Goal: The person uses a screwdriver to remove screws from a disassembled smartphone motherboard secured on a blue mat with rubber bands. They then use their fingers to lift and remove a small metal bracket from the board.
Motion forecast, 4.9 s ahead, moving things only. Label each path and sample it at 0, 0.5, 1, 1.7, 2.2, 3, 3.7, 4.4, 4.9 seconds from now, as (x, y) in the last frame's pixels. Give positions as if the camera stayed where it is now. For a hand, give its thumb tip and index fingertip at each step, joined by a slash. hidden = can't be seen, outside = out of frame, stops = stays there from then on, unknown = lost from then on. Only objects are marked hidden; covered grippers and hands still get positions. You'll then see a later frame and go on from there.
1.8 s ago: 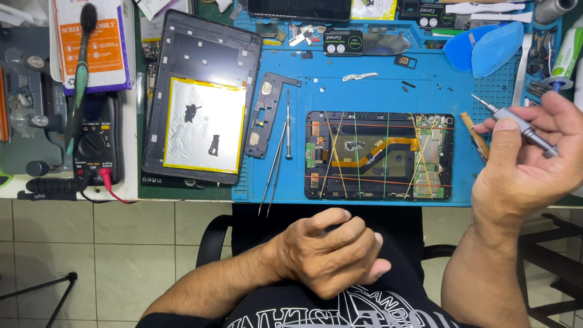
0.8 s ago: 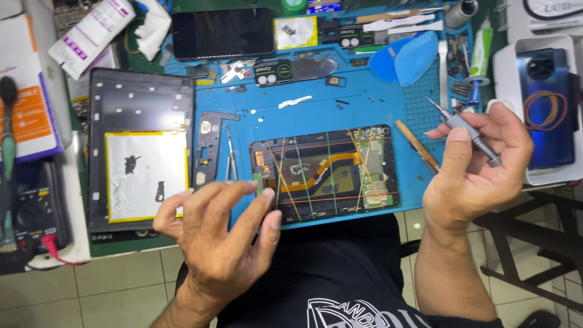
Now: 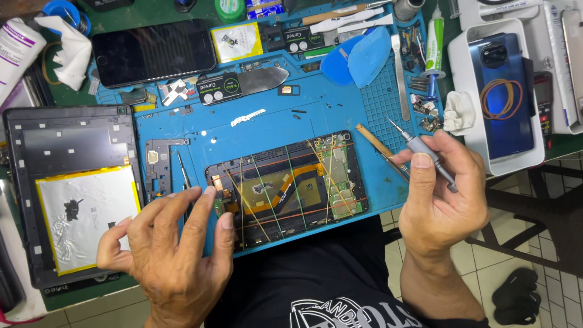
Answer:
gray precision screwdriver: (424, 154) (417, 155) (409, 154) (408, 157) (403, 153) (406, 150) (405, 153) stops
left hand: (224, 207)/(212, 192) (247, 225)/(242, 213) (269, 239)/(266, 229) (284, 242)/(282, 231) (284, 248)/(280, 236) (284, 255)/(278, 240) (284, 259)/(278, 244) (283, 266)/(272, 250) (238, 289)/(249, 256)
right hand: (423, 154)/(440, 136) (405, 153)/(450, 132) (400, 152)/(444, 118) (410, 150)/(444, 112) (404, 151)/(437, 108) (406, 147)/(440, 108) (405, 150)/(442, 112) (403, 153)/(440, 115) (404, 152)/(437, 116)

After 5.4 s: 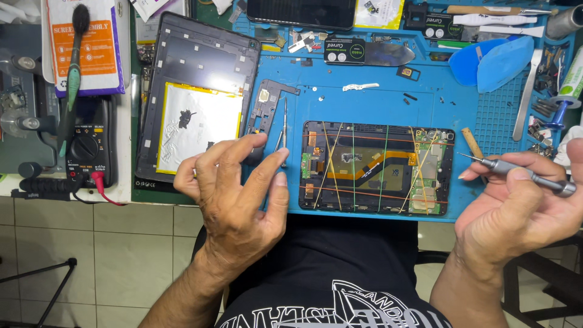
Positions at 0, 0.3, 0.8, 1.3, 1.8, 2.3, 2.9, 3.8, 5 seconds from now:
gray precision screwdriver: (516, 172) (516, 172) (518, 174) (518, 173) (515, 171) (516, 172) (516, 172) (458, 178) (442, 155)
left hand: (278, 173)/(284, 152) (281, 169)/(289, 155) (281, 165)/(286, 153) (297, 175)/(298, 163) (319, 182)/(318, 170) (320, 179)/(316, 172) (325, 182)/(324, 174) (403, 177)/(405, 161) (381, 162)/(389, 167)
right hand: (518, 173)/(568, 147) (516, 174)/(565, 147) (518, 176)/(569, 147) (520, 173)/(573, 144) (517, 168)/(573, 142) (520, 169)/(576, 140) (520, 169)/(575, 142) (440, 175)/(435, 158) (413, 156)/(414, 157)

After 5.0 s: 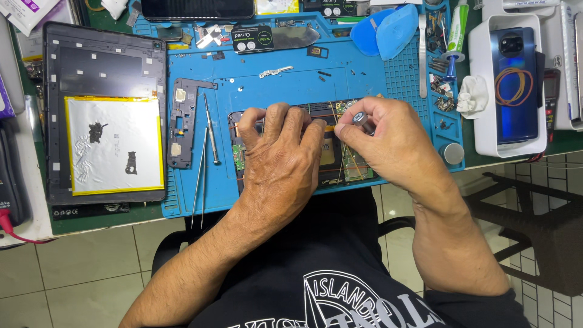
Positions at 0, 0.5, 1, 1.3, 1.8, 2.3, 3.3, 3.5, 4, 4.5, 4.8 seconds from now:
gray precision screwdriver: (362, 121) (350, 123) (364, 113) (369, 112) (376, 118) (368, 133) (365, 159) (364, 160) stops
left hand: (304, 135)/(312, 139) (288, 147)/(293, 134) (314, 135)/(323, 129) (316, 135)/(322, 135) (330, 126)/(326, 126) (328, 120)/(324, 125) (321, 127)/(326, 126) (325, 128)/(326, 126) (321, 125)/(329, 121) (322, 128)/(334, 116) (321, 130)/(333, 116)
right hand: (338, 128)/(340, 129) (338, 131)/(341, 112) (347, 125)/(347, 106) (339, 128)/(350, 103) (344, 129)/(354, 104) (354, 133)/(356, 107) (368, 136)/(349, 132) (370, 136)/(349, 133) (368, 134)/(345, 128) stops

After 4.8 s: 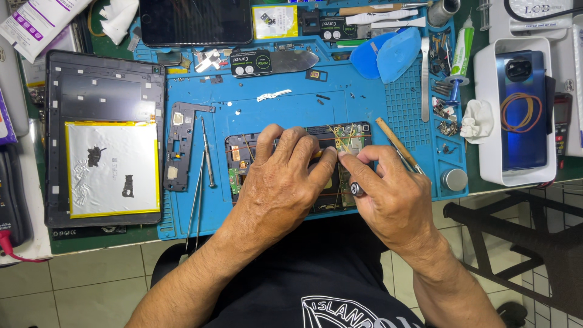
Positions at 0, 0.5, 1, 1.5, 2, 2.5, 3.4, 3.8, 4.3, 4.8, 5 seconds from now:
right hand: (367, 163)/(343, 155) (365, 164)/(343, 155) (371, 168)/(343, 158) (364, 164)/(342, 154) (361, 164)/(343, 156) (376, 176)/(342, 154) (363, 161)/(343, 151) (364, 163)/(340, 151) (379, 181)/(343, 159) (363, 161)/(347, 155) (358, 163)/(346, 154)

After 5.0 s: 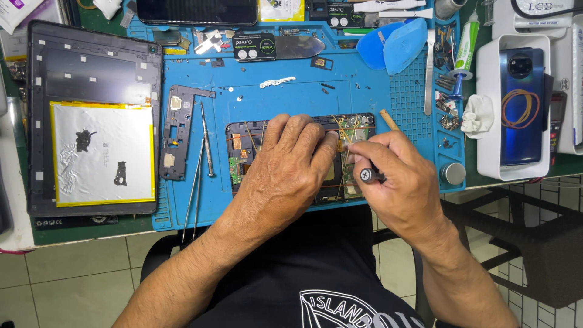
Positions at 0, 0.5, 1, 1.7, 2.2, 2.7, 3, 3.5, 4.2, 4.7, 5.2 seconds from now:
gray precision screwdriver: (369, 175) (359, 184) (370, 179) (371, 171) (372, 170) (372, 170) (389, 162) (383, 103) (294, 46) (276, 48) (275, 45)
left hand: (319, 148)/(332, 132) (326, 149)/(341, 137) (329, 155)/(343, 141) (328, 158)/(344, 149) (328, 151)/(338, 148) (329, 163)/(343, 156) (336, 155)/(348, 141) (301, 206)/(279, 189) (285, 223)/(266, 195) (283, 217)/(266, 192) (283, 213)/(267, 193)
right hand: (361, 155)/(351, 145) (376, 169)/(347, 150) (364, 153)/(361, 146) (362, 153)/(365, 149) (362, 154)/(366, 150) (363, 152)/(365, 148) (368, 155)/(377, 124) (411, 63)/(394, 59) (275, 58)/(294, 17) (258, 59)/(270, 21) (258, 55)/(271, 19)

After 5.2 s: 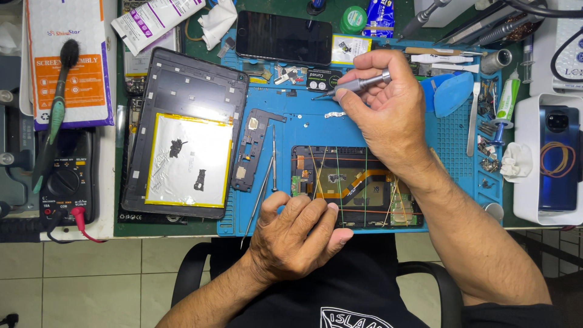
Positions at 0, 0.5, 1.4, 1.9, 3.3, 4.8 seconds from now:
gray precision screwdriver: (353, 86) (443, 140) (450, 162) (448, 162) (454, 165) (457, 164)
left hand: (352, 231)/(335, 211) (351, 222)/(336, 208) (351, 215)/(339, 203) (352, 216)/(337, 205) (316, 108)/(320, 111) (385, 209)/(391, 202)
right hand: (336, 92)/(355, 65) (428, 139)/(457, 116) (438, 162)/(463, 143) (436, 161)/(461, 142) (447, 165)/(474, 147) (449, 164)/(472, 147)

